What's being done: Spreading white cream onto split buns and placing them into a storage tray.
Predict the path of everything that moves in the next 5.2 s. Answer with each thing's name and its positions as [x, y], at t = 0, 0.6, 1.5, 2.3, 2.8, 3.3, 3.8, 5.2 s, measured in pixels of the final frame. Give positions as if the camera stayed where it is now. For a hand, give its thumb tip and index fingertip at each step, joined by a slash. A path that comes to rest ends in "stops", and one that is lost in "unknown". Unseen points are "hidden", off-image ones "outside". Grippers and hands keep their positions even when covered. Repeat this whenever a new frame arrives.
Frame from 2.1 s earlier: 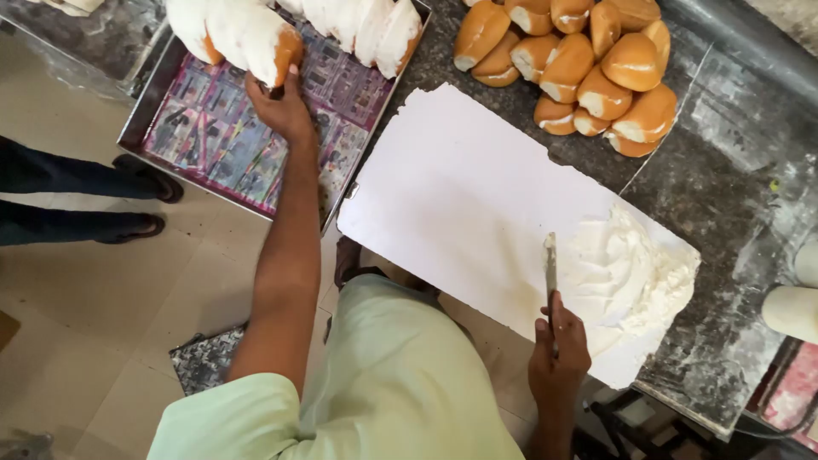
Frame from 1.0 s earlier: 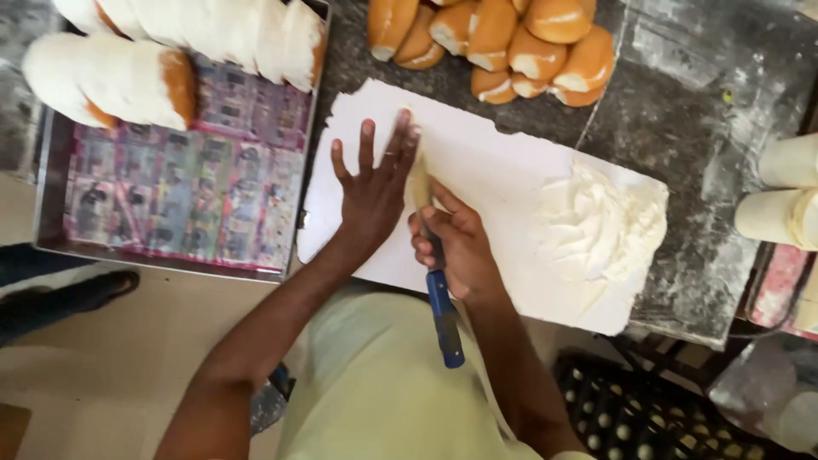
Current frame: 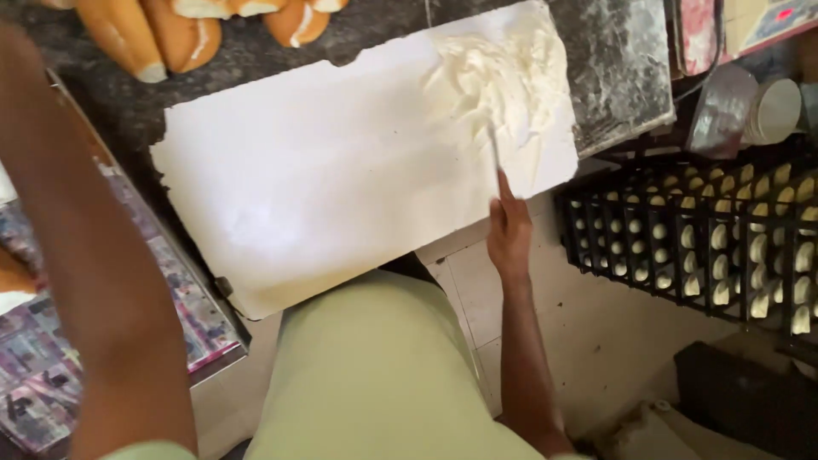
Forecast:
blue-handled palette knife: [498, 172] [469, 149] [426, 241] [401, 273] [371, 256] [391, 263] [351, 258] [380, 288]
split bun with cream: hidden [226, 270] [324, 285] [322, 304] [310, 314] [263, 283] [247, 295] [234, 309]
left hand: outside [197, 285]/[195, 252] [280, 267]/[321, 232] [273, 275]/[333, 250] [258, 290]/[318, 264] [210, 284]/[235, 251] [196, 331]/[209, 274] [158, 349]/[187, 279]
right hand: [493, 200]/[504, 170] [486, 180]/[480, 153] [442, 261]/[424, 251] [418, 293]/[381, 270] [406, 265]/[387, 249] [423, 267]/[387, 266] [371, 275]/[355, 259] [400, 282]/[377, 293]

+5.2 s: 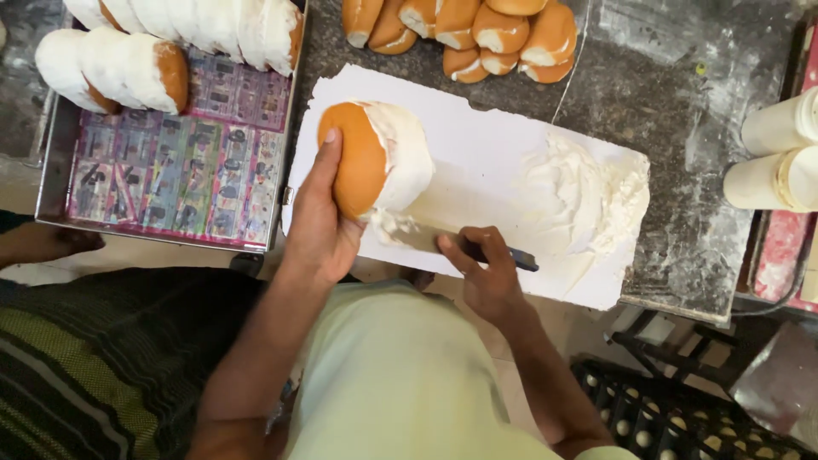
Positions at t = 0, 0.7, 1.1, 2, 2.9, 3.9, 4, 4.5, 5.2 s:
blue-handled palette knife: [447, 243] [463, 213] [426, 196] [441, 153] [476, 232] [426, 243] [442, 240] [439, 207] [461, 214]
split bun with cream: [373, 158] [361, 157] [366, 147] [387, 168] [365, 163] [355, 221] [356, 220] [364, 200] [362, 177]
left hand: [327, 137]/[363, 122] [314, 143]/[350, 121] [340, 175]/[359, 147] [417, 198]/[354, 159] [361, 191]/[341, 136] [334, 178]/[378, 176] [332, 177]/[376, 174] [339, 160]/[382, 162] [321, 146]/[360, 129]
right hand: [461, 253]/[446, 240] [477, 224]/[458, 202] [423, 241]/[429, 202] [440, 210]/[447, 159] [484, 251]/[467, 242] [440, 262]/[434, 242] [456, 263]/[448, 244] [458, 232]/[442, 204] [460, 254]/[453, 244]

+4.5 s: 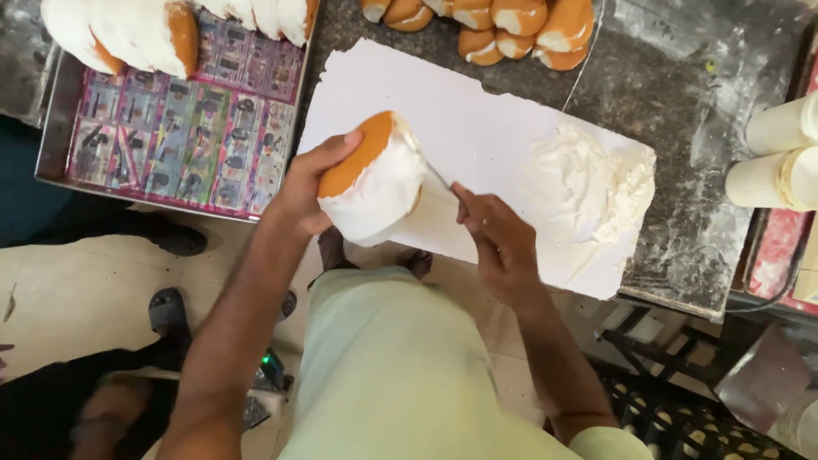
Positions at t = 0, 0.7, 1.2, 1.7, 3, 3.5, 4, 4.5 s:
blue-handled palette knife: [450, 189] [472, 198] [456, 193] [448, 189] [443, 150] [425, 199] [481, 201] [464, 175]
split bun with cream: [373, 178] [375, 152] [375, 141] [370, 125] [394, 154] [398, 136] [394, 172] [385, 172]
left hand: [351, 134]/[394, 140] [336, 116]/[375, 102] [326, 130]/[363, 108] [323, 126]/[364, 99] [425, 182]/[372, 130] [394, 165]/[380, 114] [349, 157]/[386, 139] [340, 151]/[385, 135]
right hand: [467, 216]/[455, 186] [467, 238]/[462, 227] [451, 220]/[458, 186] [456, 208]/[456, 180] [448, 203]/[453, 159] [439, 230]/[433, 190] [481, 224]/[479, 186] [479, 216]/[486, 181]

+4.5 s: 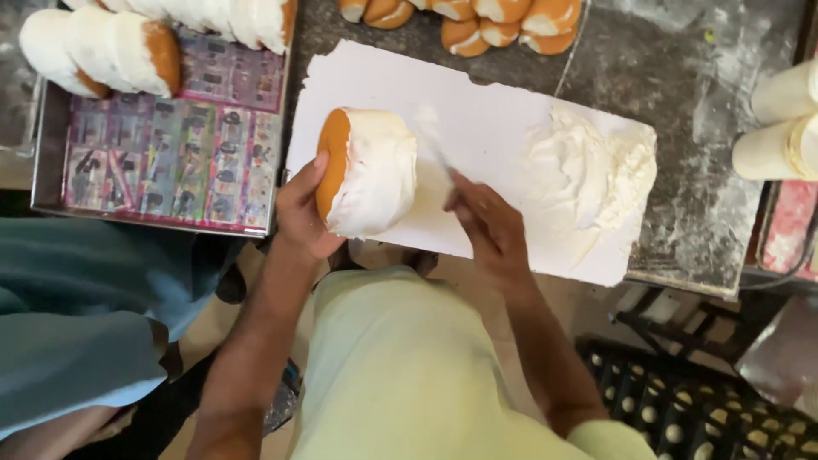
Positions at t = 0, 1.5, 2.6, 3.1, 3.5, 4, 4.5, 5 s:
blue-handled palette knife: [447, 166] [415, 147] [486, 220] [484, 226] [482, 223] [506, 233] [548, 220] [538, 214]
split bun with cream: [367, 171] [371, 150] [215, 81] [166, 75] [146, 80] [183, 82] stops
left hand: [319, 155]/[364, 134] [402, 174]/[339, 136] [224, 104]/[191, 80] [195, 96]/[160, 97] [180, 101]/[135, 118] [292, 117]/[263, 99] unknown
right hand: [468, 207]/[470, 171] [428, 199]/[428, 151] [487, 248]/[488, 218] [483, 248]/[485, 219] [485, 245]/[485, 216] [508, 225]/[509, 188] [539, 249]/[553, 226] [540, 235]/[547, 211]

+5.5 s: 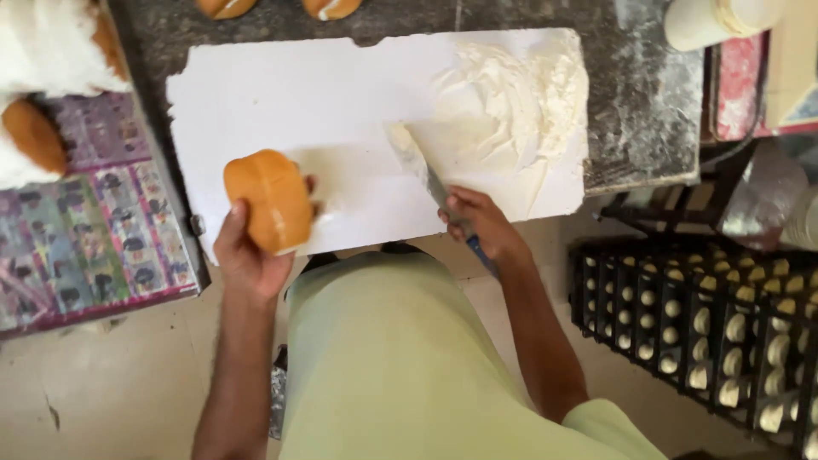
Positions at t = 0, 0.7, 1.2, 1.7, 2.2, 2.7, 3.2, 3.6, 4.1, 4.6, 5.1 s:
blue-handled palette knife: [444, 201] [440, 203] [503, 181] [402, 222] [383, 196] [412, 200] [386, 173] [365, 177] [398, 195] [366, 159] [355, 195]
split bun with cream: [270, 201] [272, 205] [287, 200] [301, 248] [287, 212] [284, 181] [276, 204] [267, 206] [270, 179] [265, 184] [242, 168]
left hand: [235, 202]/[267, 163] [220, 185]/[260, 165] [238, 173]/[281, 162] [264, 213]/[332, 208] [248, 183]/[306, 182] [223, 155]/[276, 137] [227, 182]/[290, 171] [234, 188]/[288, 170] [194, 163]/[248, 136] [179, 171]/[237, 137] [202, 200]/[240, 156]
right hand: [449, 199]/[436, 193] [457, 224]/[448, 206] [511, 208]/[503, 201] [417, 238]/[404, 224] [419, 222]/[396, 201] [423, 238]/[408, 210] [407, 200]/[390, 176] [402, 205]/[375, 187] [418, 224]/[400, 201] [403, 194]/[384, 170] [368, 236]/[355, 198]

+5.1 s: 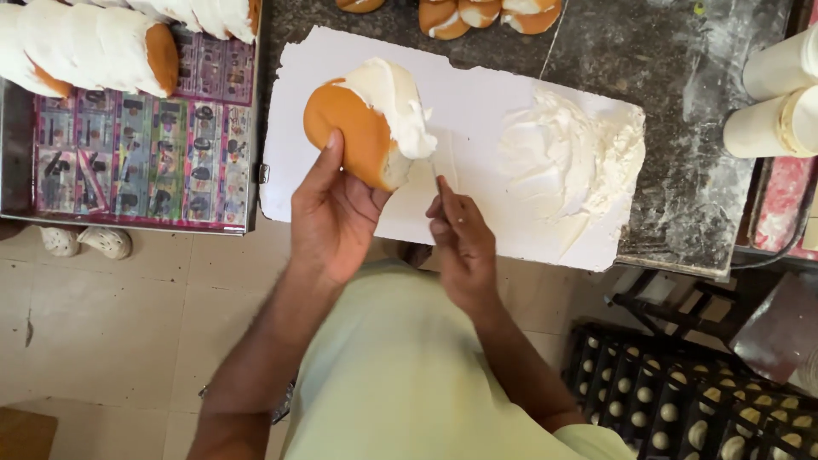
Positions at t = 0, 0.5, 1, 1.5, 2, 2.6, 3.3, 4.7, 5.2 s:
blue-handled palette knife: [437, 181] [445, 225] [436, 141] [422, 164] [456, 209] [407, 220] [443, 159] [417, 136] [400, 166]
split bun with cream: [366, 125] [334, 107] [377, 148] [388, 134] [354, 130] [357, 154] [360, 149] [357, 143] [360, 133]
left hand: [329, 138]/[364, 116] [346, 152]/[336, 116] [417, 176]/[375, 137] [407, 163]/[372, 116] [362, 165]/[336, 107] [315, 132]/[365, 119] [308, 134]/[355, 116] [398, 171]/[325, 130] [383, 160]/[324, 119]
right hand: [434, 222]/[439, 183] [442, 237]/[446, 195] [432, 206]/[443, 153] [438, 203]/[432, 170] [469, 244]/[461, 220] [428, 235]/[421, 215] [458, 203]/[457, 171] [418, 196]/[423, 145] [416, 200]/[405, 165]

